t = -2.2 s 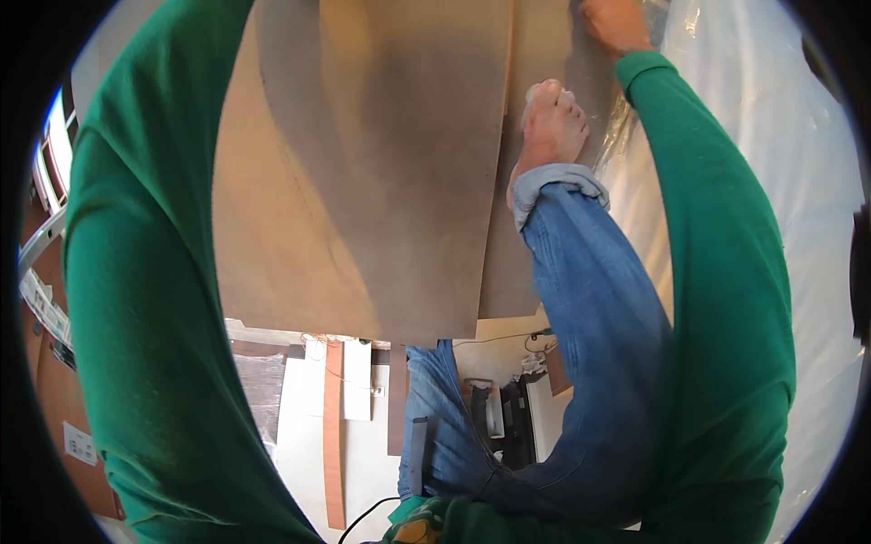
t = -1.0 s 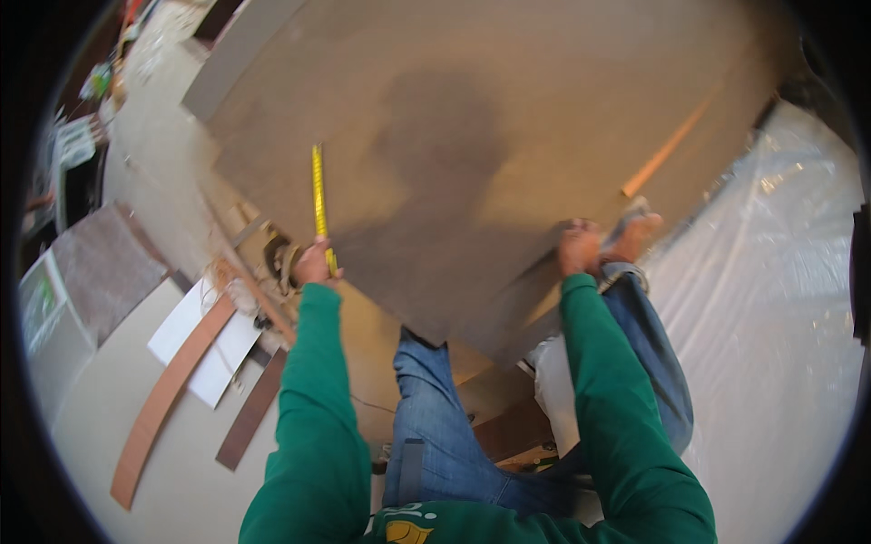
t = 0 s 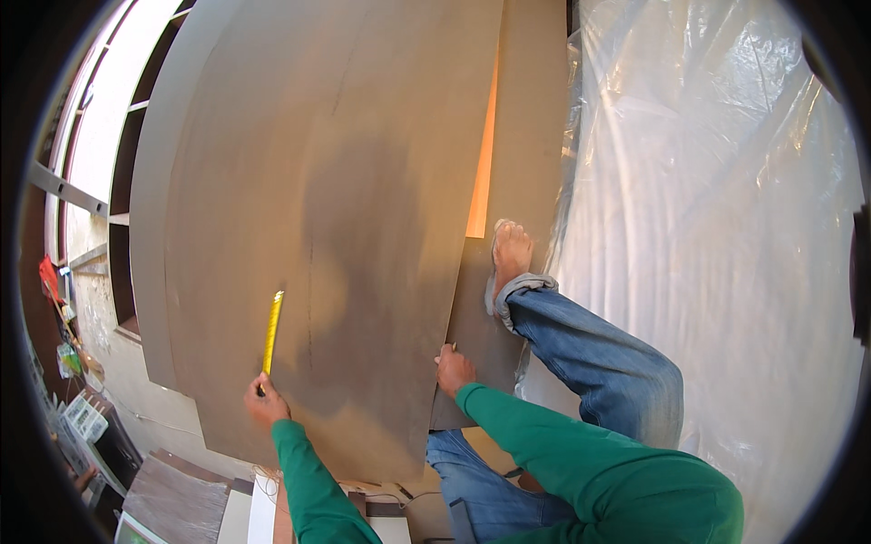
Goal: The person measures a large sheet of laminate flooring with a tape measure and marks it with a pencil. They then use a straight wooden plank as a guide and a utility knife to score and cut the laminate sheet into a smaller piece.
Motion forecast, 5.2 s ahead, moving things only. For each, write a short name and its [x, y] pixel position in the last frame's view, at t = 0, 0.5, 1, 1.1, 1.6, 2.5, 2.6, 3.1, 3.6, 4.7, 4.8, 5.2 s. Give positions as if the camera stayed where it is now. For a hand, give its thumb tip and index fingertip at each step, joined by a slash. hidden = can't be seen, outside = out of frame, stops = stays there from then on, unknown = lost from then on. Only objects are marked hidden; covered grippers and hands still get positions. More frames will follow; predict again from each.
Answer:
yellow and black tape measure: [263, 389] [385, 343] [328, 322] [314, 303] [326, 315] [265, 205] [276, 203] [359, 125] [364, 121] [376, 123] [377, 126] [375, 138]
yellow pencil: [453, 347] [525, 212] [515, 185] [524, 144] [518, 84] [537, 116] [540, 120] [550, 140] [546, 139] [496, 137] [496, 139] [495, 155]
large gray-brown laminate sheet: [327, 177] [351, 141] [357, 136] stops
left hand: [262, 375]/[259, 380] [362, 324]/[371, 328] [327, 313]/[331, 320] [317, 289]/[322, 296] [323, 298]/[326, 302] [288, 202]/[278, 198] [303, 193]/[294, 190] [380, 126]/[367, 127] [384, 110]/[372, 114] [393, 121]/[384, 121] [394, 124]/[384, 124] [391, 135]/[378, 136]
right hand: [438, 358]/[445, 358] [485, 213]/[493, 211] [488, 201]/[498, 203] [499, 155]/[508, 159] [493, 84]/[492, 83] [541, 97]/[536, 93] [538, 112]/[533, 107] [553, 131]/[543, 131] [547, 128]/[534, 131] [488, 134]/[483, 124] [487, 137]/[482, 126] [486, 150]/[483, 139]

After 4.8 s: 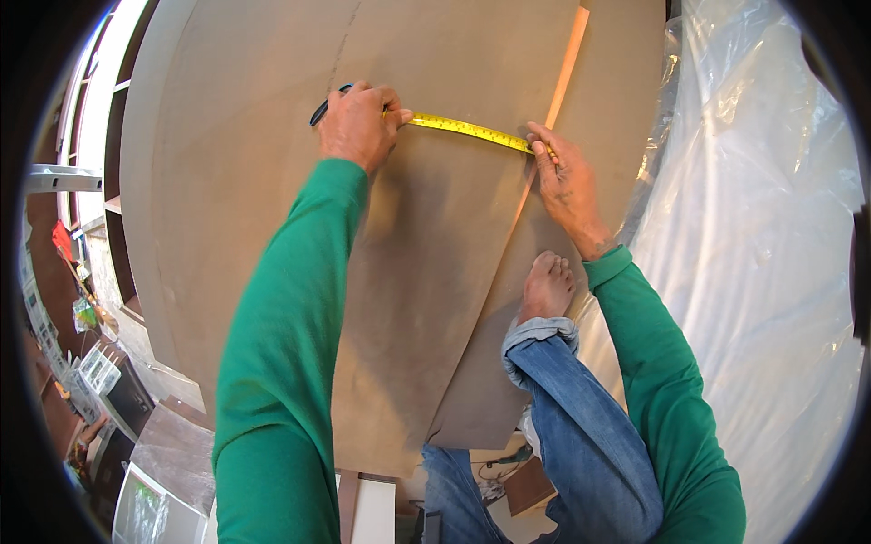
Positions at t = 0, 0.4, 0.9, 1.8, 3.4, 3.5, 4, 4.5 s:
yellow and black tape measure: [382, 116] [380, 132] [383, 133] [386, 136] stops
yellow pencil: [550, 151] [545, 173] [574, 146] [479, 137] [481, 139] stops
left hand: [406, 114]/[393, 112] [402, 129]/[385, 129] [403, 133]/[387, 133] stops
right hand: [537, 146]/[532, 128] [533, 165]/[530, 147] [557, 136]/[554, 123] [467, 138]/[471, 142] stops

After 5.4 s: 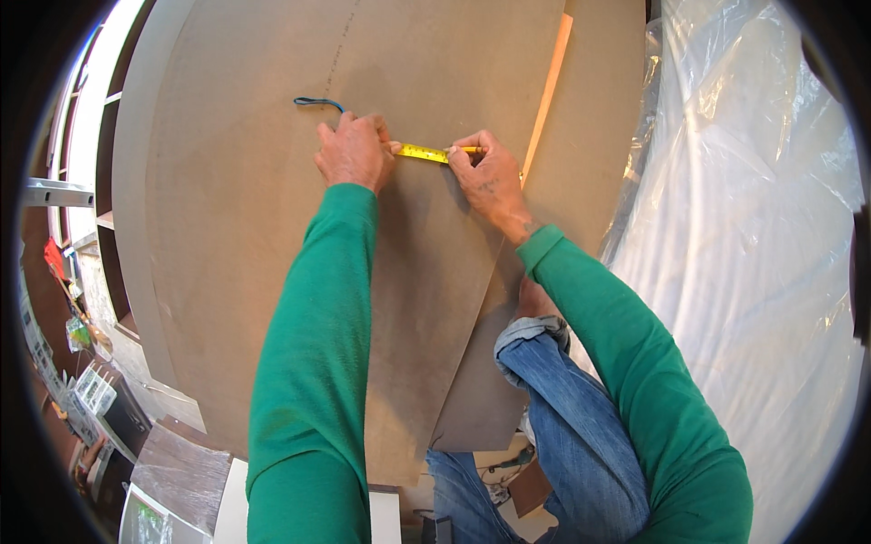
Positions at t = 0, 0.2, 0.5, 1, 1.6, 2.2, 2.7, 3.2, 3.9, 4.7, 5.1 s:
yellow and black tape measure: [378, 146] [377, 145] [379, 145] [379, 145] [408, 363] [386, 487] [397, 507] [518, 371] [529, 378] stops
yellow pencil: [468, 150] [467, 149] [467, 145] [466, 145] hidden hidden hidden hidden [455, 433] hidden hidden
large gray-brown laminate sheet: [327, 156] [327, 156] [327, 156] [327, 156] [327, 156] [327, 156] [327, 156] [315, 252] [320, 251] [316, 330] [313, 343]
left hand: [393, 149]/[381, 141] [392, 149]/[380, 142] [393, 148]/[380, 140] [392, 147]/[380, 143] [425, 345]/[427, 351] [381, 471]/[385, 465] [379, 482]/[398, 476] [371, 456]/[377, 454] [386, 459]/[382, 453] [372, 501]/[373, 481] [369, 505]/[372, 486]
right hand: [454, 150]/[460, 151] [454, 150]/[460, 153] [453, 144]/[459, 148] [452, 145]/[459, 150] [577, 218]/[566, 208] [620, 457]/[611, 455] [400, 520]/[387, 492] [507, 366]/[524, 349] [446, 435]/[452, 429] [423, 495]/[429, 490] [420, 497]/[423, 492]

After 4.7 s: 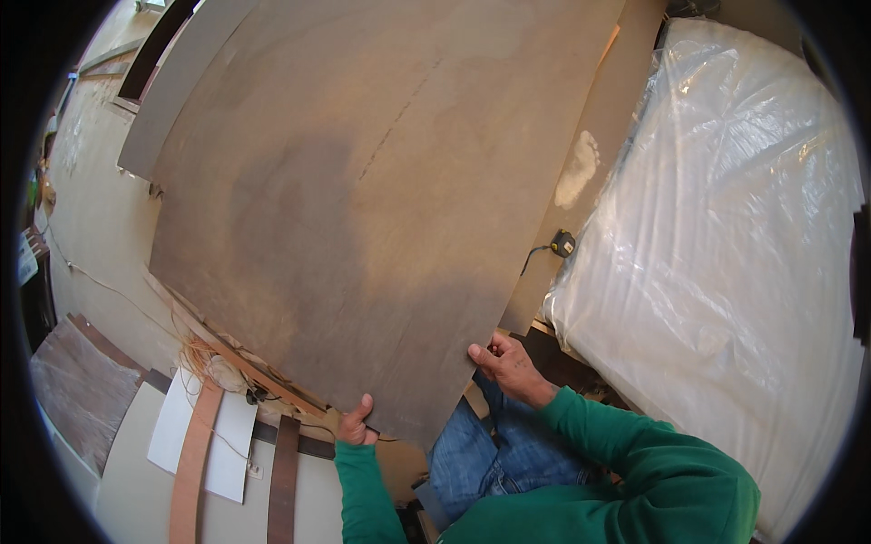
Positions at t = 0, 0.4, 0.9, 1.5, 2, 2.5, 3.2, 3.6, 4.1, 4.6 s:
large gray-brown laminate sheet: [395, 129] [393, 133] [400, 101] [430, 58] [433, 51] [444, 38] [462, 45] [445, 41] [435, 44] [456, 19]
wide orange wooden board: [611, 41] [611, 41] [611, 41] [611, 41] [611, 41] [611, 41] [580, 77] [578, 65] [556, 64] [573, 109]
left hand: [366, 396]/[362, 375] [363, 401]/[364, 379] [355, 384]/[362, 374] [337, 383]/[323, 371] [332, 375]/[332, 366] [343, 335]/[342, 320] [249, 343]/[280, 267] [223, 383]/[253, 303] [279, 352]/[291, 279] [284, 324]/[323, 252]
right hand: [471, 347]/[470, 350] [470, 346]/[466, 350] [453, 332]/[456, 344] [446, 328]/[449, 342] [435, 316]/[438, 329] [452, 269]/[457, 285] [531, 120]/[562, 135] [527, 101]/[556, 99] [525, 116]/[529, 123] [485, 196]/[513, 203]

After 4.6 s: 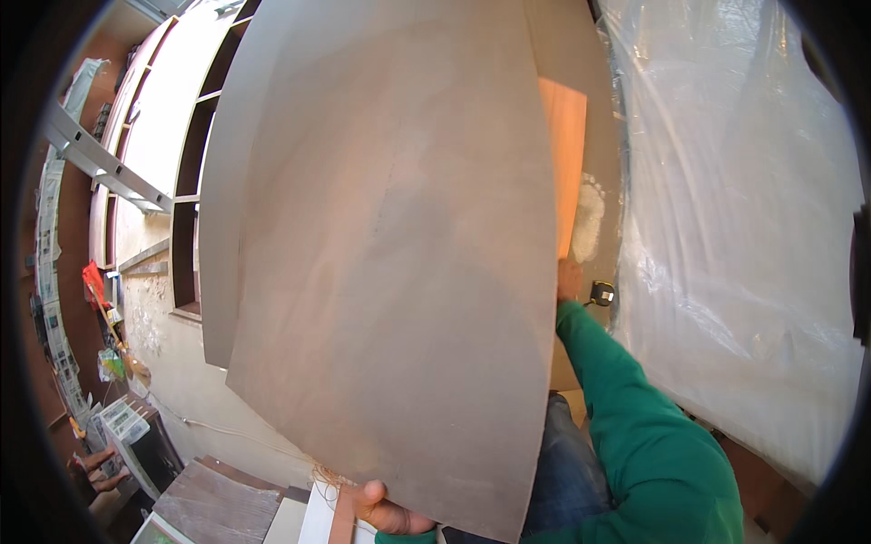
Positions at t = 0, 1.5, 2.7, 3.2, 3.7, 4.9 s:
large gray-brown laminate sheet: [392, 197] [429, 199] [401, 208] [426, 217] [424, 220] [358, 253]
wide orange wooden board: [565, 163] [553, 238] [544, 279] stops
left hand: [365, 482]/[381, 430] [421, 376]/[416, 366] [351, 390]/[360, 390] [380, 368]/[379, 375] [388, 358]/[383, 369] [433, 384]/[435, 387]
right hand: [531, 274]/[559, 266] [553, 329]/[564, 333] [545, 345]/[548, 362] [514, 356]/[527, 362] [520, 347]/[531, 353] [579, 325]/[580, 333]

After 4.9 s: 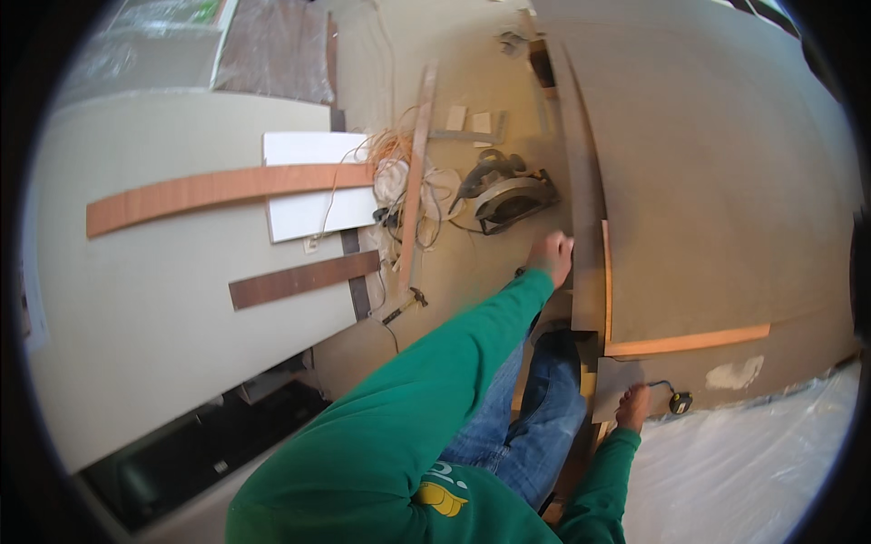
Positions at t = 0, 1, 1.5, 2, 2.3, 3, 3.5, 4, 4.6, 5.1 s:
long wooden plank with orange and dark brown faces: [231, 186] [231, 186] [233, 178] [274, 114] [255, 131] [176, 114] [160, 158] [164, 120] [201, 82] [265, 8]
left hand: [569, 245]/[564, 248] [239, 216]/[236, 237] [215, 193]/[212, 197] [245, 156]/[246, 159] [223, 160]/[228, 173] [106, 189]/[116, 179] [76, 203]/[84, 203] [48, 192]/[53, 188] unknown
right hand: [643, 380]/[635, 384] [534, 421]/[535, 426] [457, 348]/[462, 353] [470, 414]/[471, 412] [470, 444]/[483, 436] [534, 452]/[546, 441] [539, 437]/[549, 426] [539, 424]/[551, 414] [254, 282]/[284, 211] [210, 267]/[258, 300]

